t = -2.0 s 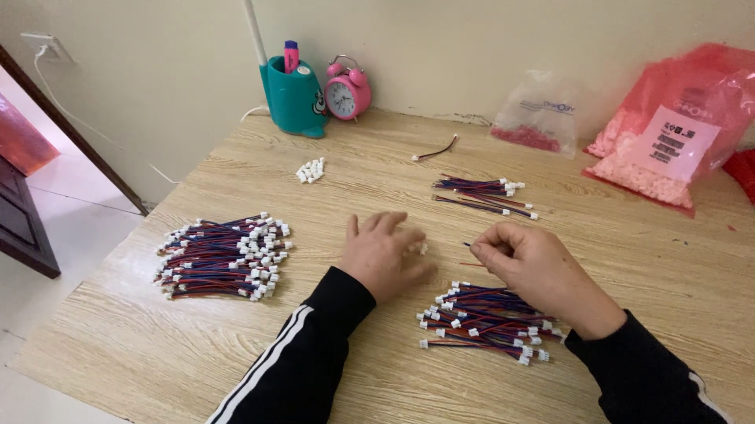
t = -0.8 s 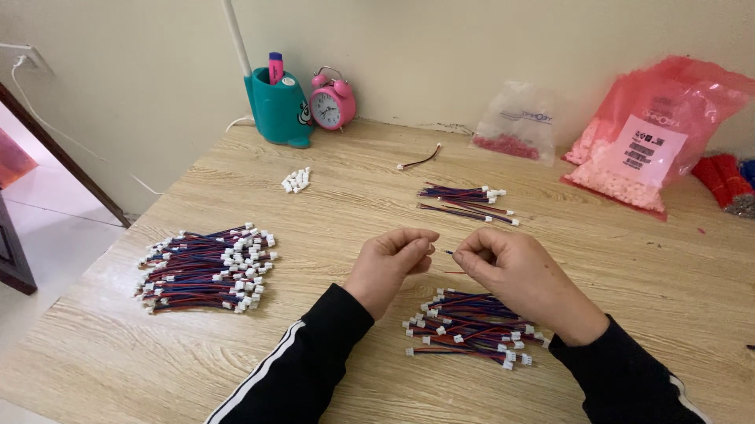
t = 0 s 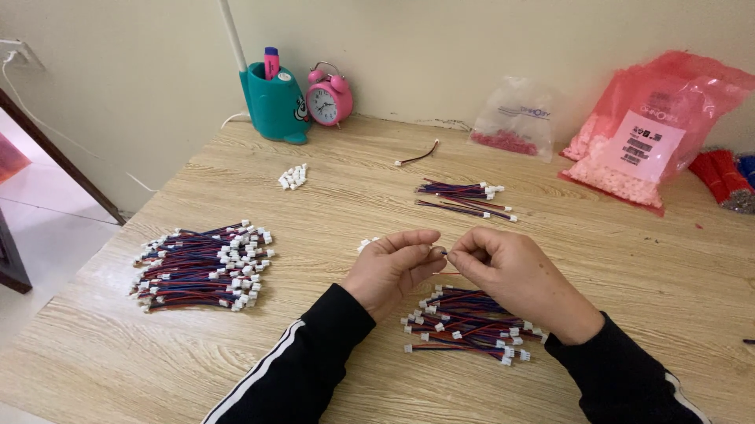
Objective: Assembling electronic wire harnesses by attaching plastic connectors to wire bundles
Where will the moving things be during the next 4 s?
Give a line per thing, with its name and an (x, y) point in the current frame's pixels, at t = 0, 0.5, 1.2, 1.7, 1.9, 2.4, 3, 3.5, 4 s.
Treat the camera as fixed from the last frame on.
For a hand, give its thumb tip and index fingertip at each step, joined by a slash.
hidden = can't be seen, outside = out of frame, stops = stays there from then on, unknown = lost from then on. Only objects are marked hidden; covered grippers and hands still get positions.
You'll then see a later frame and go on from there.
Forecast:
left hand: (429, 249)/(435, 235) (430, 251)/(434, 231) (433, 252)/(436, 235) (435, 255)/(436, 237) (435, 255)/(437, 239) (428, 247)/(429, 232) (424, 244)/(422, 224) (429, 248)/(430, 227) (428, 248)/(430, 229)
right hand: (453, 256)/(453, 261) (455, 254)/(453, 262) (455, 258)/(459, 263) (454, 258)/(457, 263) (452, 255)/(453, 263) (444, 254)/(438, 247) (442, 256)/(445, 263) (450, 253)/(458, 259) (448, 250)/(453, 258)

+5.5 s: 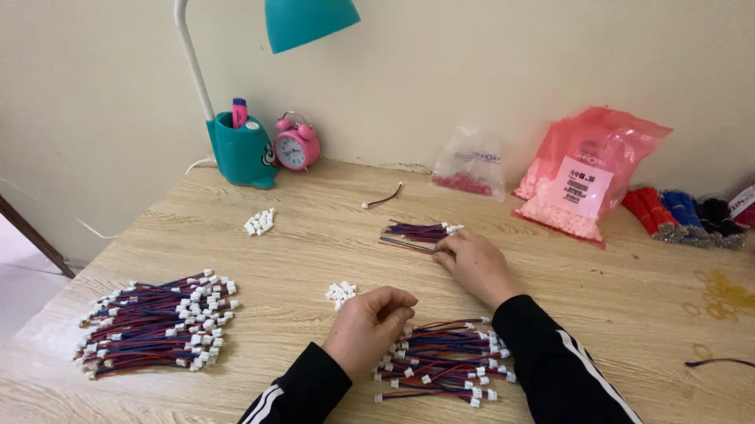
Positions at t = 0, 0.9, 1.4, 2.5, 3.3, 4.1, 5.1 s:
red, blue and black wire harness: (410, 246) (425, 296) (435, 289) (423, 288) (433, 298) stops
left hand: (410, 311)/(417, 305) (417, 300)/(423, 298) (398, 297)/(404, 298) (404, 292)/(404, 290) (383, 302)/(381, 285) (396, 283)/(400, 271) (403, 292)/(413, 290)
right hand: (435, 256)/(439, 250) (426, 300)/(422, 294) (447, 287)/(441, 263) (433, 289)/(423, 286) (433, 292)/(431, 298) (428, 296)/(426, 303) (429, 300)/(428, 308)

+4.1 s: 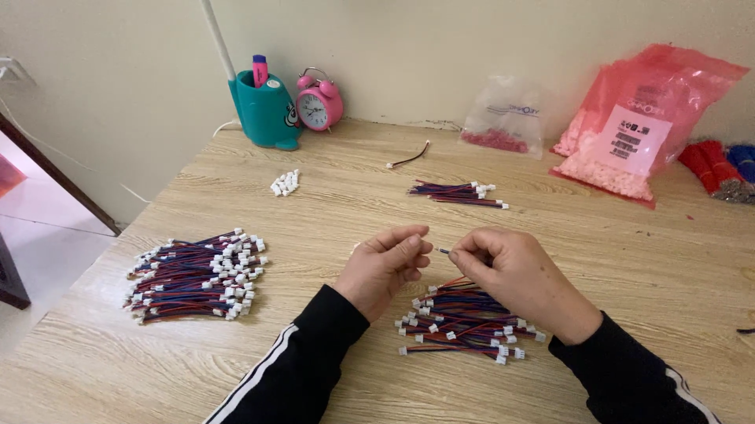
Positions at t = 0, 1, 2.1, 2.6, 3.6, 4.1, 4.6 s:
small white plastic connector: (423, 240) (433, 252) (439, 255) (437, 254) (440, 244) (440, 251) (434, 257)
left hand: (421, 241)/(425, 230) (428, 250)/(438, 248) (431, 254)/(435, 253) (430, 251)/(434, 250) (435, 249)/(436, 245) (435, 254)/(436, 256) (430, 258)/(433, 260)

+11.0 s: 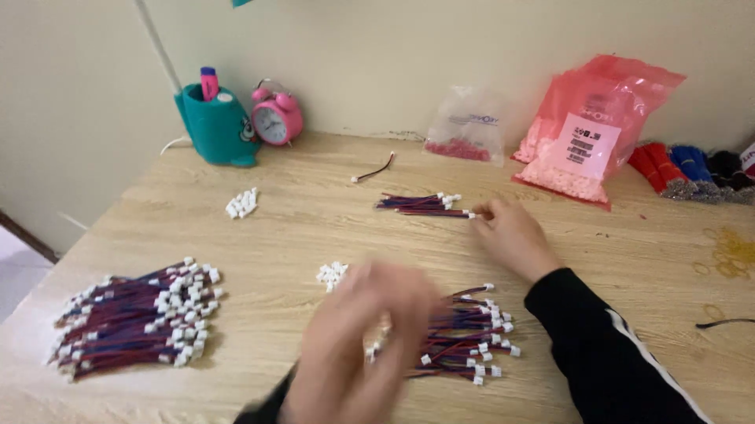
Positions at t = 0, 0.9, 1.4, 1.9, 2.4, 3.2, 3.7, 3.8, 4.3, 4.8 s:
red, blue and black wire harness: (438, 213) (458, 224) (449, 230) (427, 247) (435, 257) (424, 273) (424, 266) (423, 267) (422, 268) (435, 269)
red, blue and black wire harness: hidden (435, 220) (436, 236) (412, 248) (412, 258) stops
right hand: (475, 220)/(478, 215) (493, 221)/(499, 212) (476, 221)/(479, 212) (449, 242)/(450, 233) (441, 256)/(439, 248) (425, 271)/(425, 278) (435, 266)/(434, 276) (433, 267)/(434, 279) (426, 270)/(420, 271) (431, 262)/(429, 267)

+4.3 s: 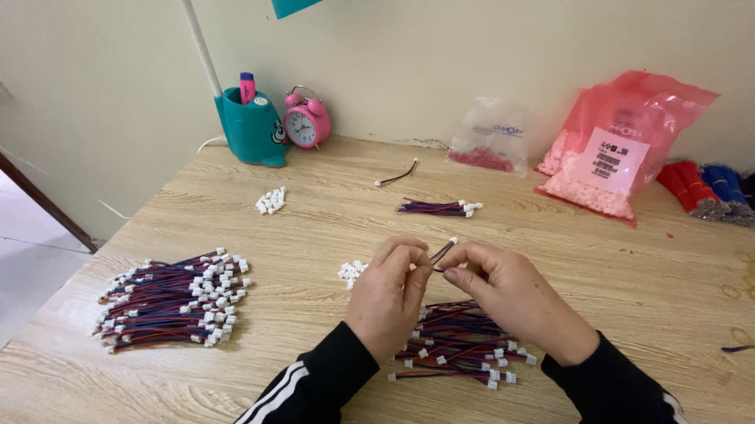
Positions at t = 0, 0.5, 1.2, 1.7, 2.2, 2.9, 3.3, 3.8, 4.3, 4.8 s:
red, blue and black wire harness: (444, 271) (456, 273) (450, 280) (450, 280) (451, 284) (452, 285) (451, 283) (452, 282) (453, 287) (454, 288)
left hand: (425, 267)/(426, 266) (373, 244)/(371, 222) (396, 270)/(392, 265) (424, 270)/(428, 261) (431, 278)/(431, 274) (429, 277)/(432, 279) (428, 275)/(431, 276) (418, 271)/(423, 264) (423, 282)/(428, 270) (425, 284)/(433, 272)
right hand: (447, 273)/(441, 273) (453, 265)/(450, 270) (449, 271)/(445, 279) (444, 275)/(446, 280) (447, 277)/(449, 281) (447, 277)/(448, 281) (448, 277)/(445, 283) (450, 275)/(450, 282) (450, 280)/(454, 288) (451, 281)/(454, 290)

